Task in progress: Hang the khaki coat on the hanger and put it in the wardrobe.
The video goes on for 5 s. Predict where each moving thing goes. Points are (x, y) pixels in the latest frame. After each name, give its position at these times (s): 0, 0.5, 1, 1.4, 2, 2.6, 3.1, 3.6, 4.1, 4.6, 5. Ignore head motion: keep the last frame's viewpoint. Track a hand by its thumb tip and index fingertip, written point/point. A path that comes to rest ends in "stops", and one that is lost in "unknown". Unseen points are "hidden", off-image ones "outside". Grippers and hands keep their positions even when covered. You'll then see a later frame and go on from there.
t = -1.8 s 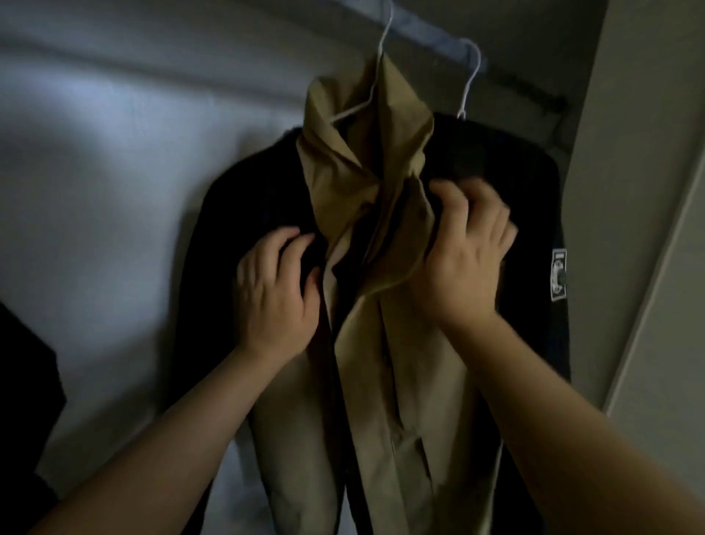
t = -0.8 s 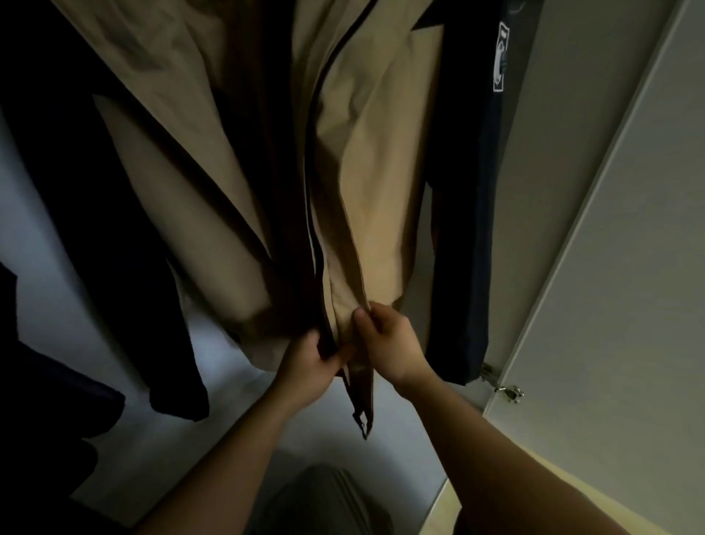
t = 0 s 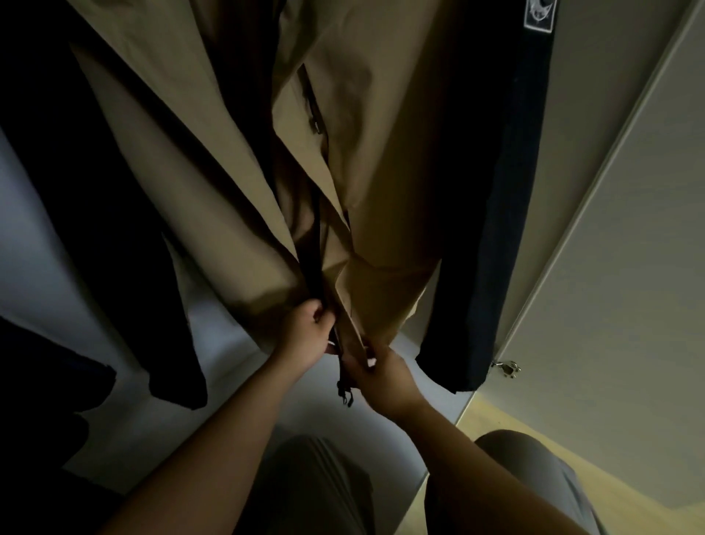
khaki and black coat: (303, 154) (304, 162) (318, 173) (317, 179) (309, 181) (312, 183) (312, 185) (328, 191) (328, 191) (324, 202) (319, 206)
left hand: (329, 308)/(320, 300) (353, 345)/(354, 348) (362, 355)/(365, 356) (368, 354)/(364, 355) (367, 367)/(367, 367) (358, 366)/(351, 362) (355, 367)/(355, 371) (318, 354)/(313, 360) (341, 363)/(342, 365) (341, 378)/(339, 378) (344, 406)/(341, 404)
right hand: (347, 354)/(355, 343) (370, 341)/(369, 352) (357, 378)/(363, 368) (367, 378)/(364, 383) (367, 396)/(360, 403) (358, 399)/(350, 406) (357, 399)/(351, 406) (373, 391)/(365, 393) (388, 386)/(379, 389) (369, 390)/(361, 393) (368, 406)/(362, 404)

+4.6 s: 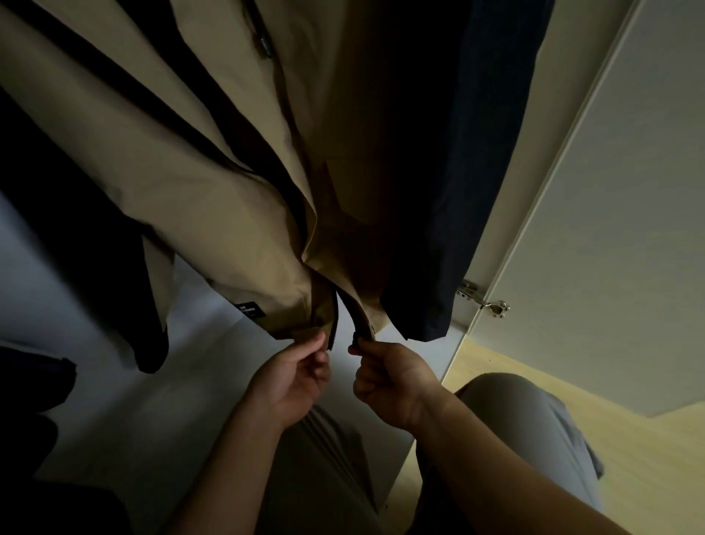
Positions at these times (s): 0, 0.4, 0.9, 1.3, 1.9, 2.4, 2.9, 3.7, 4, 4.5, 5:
khaki and black coat: (281, 143) (277, 150) (271, 154) (270, 157) (272, 160) (284, 160) (293, 165) (295, 162) (299, 154) (279, 134) (258, 79)
left hand: (326, 341)/(324, 341) (333, 369)/(331, 367) (337, 339)/(321, 324) (337, 344)/(326, 328) (340, 347)/(332, 340) (326, 363)/(318, 380) (324, 366)/(326, 363) (319, 368)/(317, 356) (309, 360)/(308, 359) (300, 315)/(298, 318) (293, 232)/(283, 226)
right hand: (358, 349)/(350, 353) (358, 365)/(351, 365) (353, 367)/(347, 364) (345, 366)/(343, 363) (341, 364)/(341, 364) (339, 373)/(332, 375) (365, 342)/(368, 338) (331, 346)/(315, 332) (326, 293)/(312, 271) (302, 307)/(299, 299) (286, 207)/(284, 203)

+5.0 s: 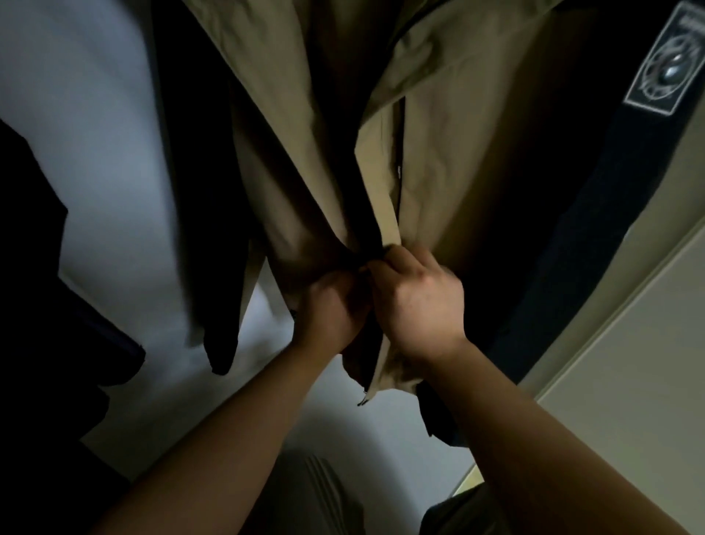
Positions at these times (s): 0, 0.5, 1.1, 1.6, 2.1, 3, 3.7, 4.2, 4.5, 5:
khaki and black coat: (386, 176) (388, 117) (364, 117) (364, 109) (392, 80) (360, 56) (388, 76) (401, 52) (392, 39) (406, 18)
left hand: (369, 296)/(360, 288) (404, 222)/(386, 220) (429, 138)/(395, 148) (435, 75)/(408, 111) outside outside outside outside outside outside
right hand: (380, 279)/(379, 275) (421, 155)/(420, 161) outside outside outside outside outside outside outside outside

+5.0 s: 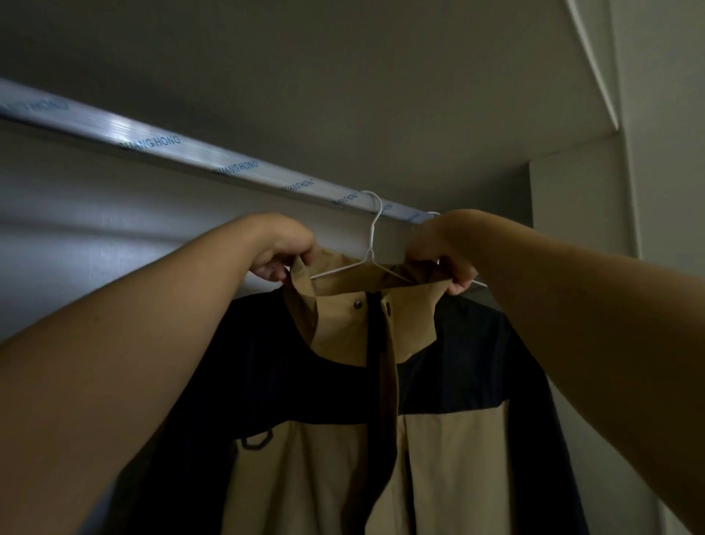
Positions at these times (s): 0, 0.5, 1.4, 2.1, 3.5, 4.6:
khaki and black coat: (363, 414) (368, 415) (366, 411) (367, 405) (356, 430) (345, 515)
left hand: (305, 262)/(304, 263) (300, 262)/(312, 252) (327, 241)/(323, 239) (282, 241)/(289, 258) (358, 321)/(352, 325) outside
right hand: (414, 266)/(418, 277) (401, 265)/(408, 260) (409, 245)/(416, 229) (448, 261)/(443, 269) (354, 320)/(357, 322) outside

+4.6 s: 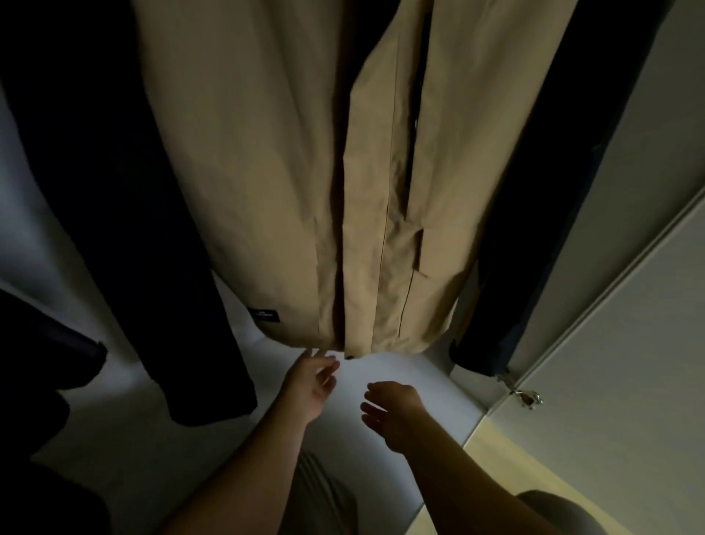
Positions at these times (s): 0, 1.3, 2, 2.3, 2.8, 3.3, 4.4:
khaki and black coat: (331, 176) (337, 208) (339, 209) (339, 185) (353, 58) (363, 50) (344, 7)
left hand: (334, 362)/(331, 355) (359, 408)/(351, 400) (348, 397)/(332, 391) (333, 382)/(321, 401) (208, 22)/(211, 18) outside outside
right hand: (367, 389)/(365, 389) (361, 404)/(356, 412) (355, 402)/(350, 408) (360, 381)/(370, 401) (517, 10)/(534, 0) outside outside

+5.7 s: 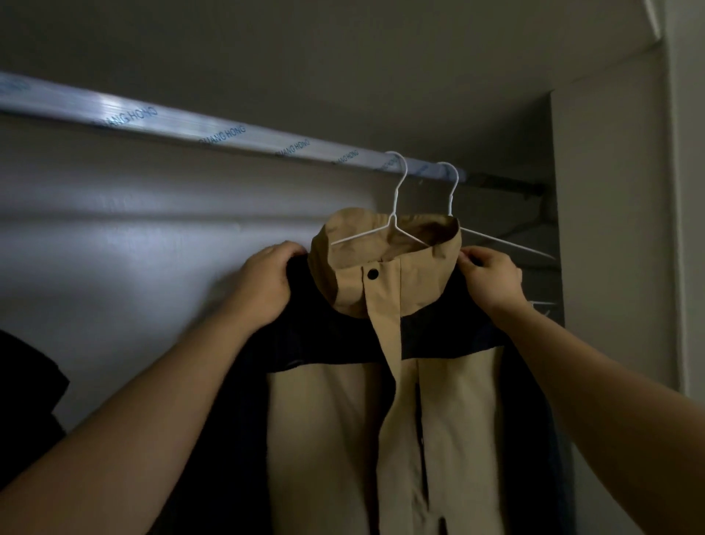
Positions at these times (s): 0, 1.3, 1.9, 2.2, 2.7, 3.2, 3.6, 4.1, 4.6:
khaki and black coat: (380, 392) (393, 386) (392, 386) (395, 382) (390, 370) (388, 361) (393, 354) (418, 358) (324, 395)
white wire hanger: (392, 223) (392, 223) (392, 223) (392, 223) (392, 223) (392, 223) (392, 223) (379, 215) (256, 220)
left hand: (288, 266)/(304, 255) (310, 244)/(305, 265) (312, 240)/(305, 258) (304, 256)/(300, 267) (306, 209)/(291, 243) (300, 225)/(310, 239) (290, 218)/(301, 230) (378, 179)/(375, 202) (242, 165)/(238, 178)
right hand: (457, 250)/(447, 256) (506, 268)/(512, 288) (513, 266)/(517, 288) (456, 235)/(451, 258) (466, 189)/(457, 244) (456, 213)/(463, 222) (444, 184)/(454, 198) (461, 263)/(456, 270) (344, 270)/(343, 270)

